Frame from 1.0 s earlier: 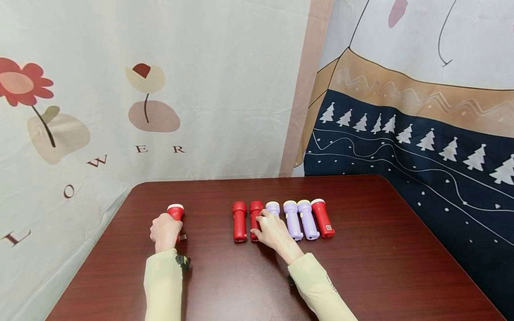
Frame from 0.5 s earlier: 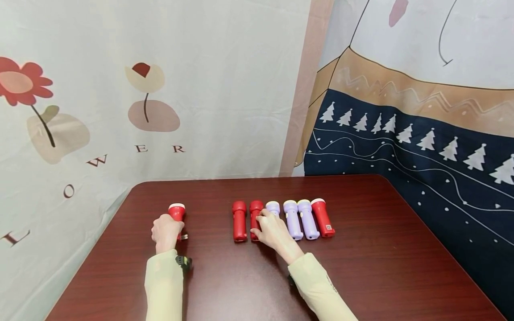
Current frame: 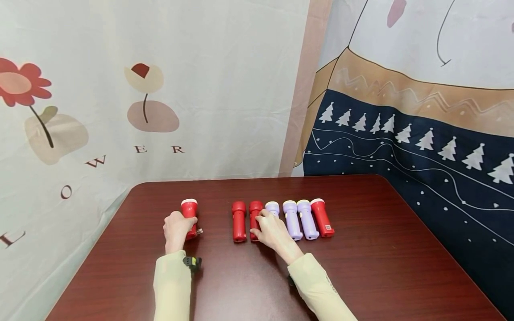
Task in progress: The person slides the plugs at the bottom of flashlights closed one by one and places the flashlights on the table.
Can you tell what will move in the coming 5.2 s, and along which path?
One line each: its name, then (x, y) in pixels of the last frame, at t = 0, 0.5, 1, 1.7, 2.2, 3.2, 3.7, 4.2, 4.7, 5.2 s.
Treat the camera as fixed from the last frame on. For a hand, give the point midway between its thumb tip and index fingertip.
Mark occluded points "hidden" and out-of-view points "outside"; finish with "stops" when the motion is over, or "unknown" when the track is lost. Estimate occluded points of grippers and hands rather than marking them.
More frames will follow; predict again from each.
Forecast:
red flashlight with white rim: (190, 218) (212, 209) (232, 205) (248, 202) stops
left hand: (182, 222) (203, 211) (224, 207) (240, 203) stops

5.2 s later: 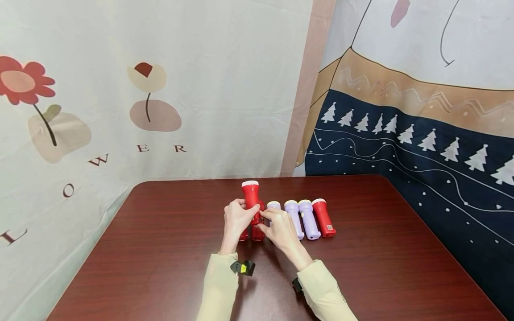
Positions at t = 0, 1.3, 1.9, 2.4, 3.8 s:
red flashlight with white rim: (252, 202) (253, 202) (253, 202) (249, 204) (226, 220)
left hand: (245, 204) (246, 205) (246, 205) (240, 205) (219, 224)
right hand: (251, 219) (252, 221) (253, 221) (251, 219) (269, 225)

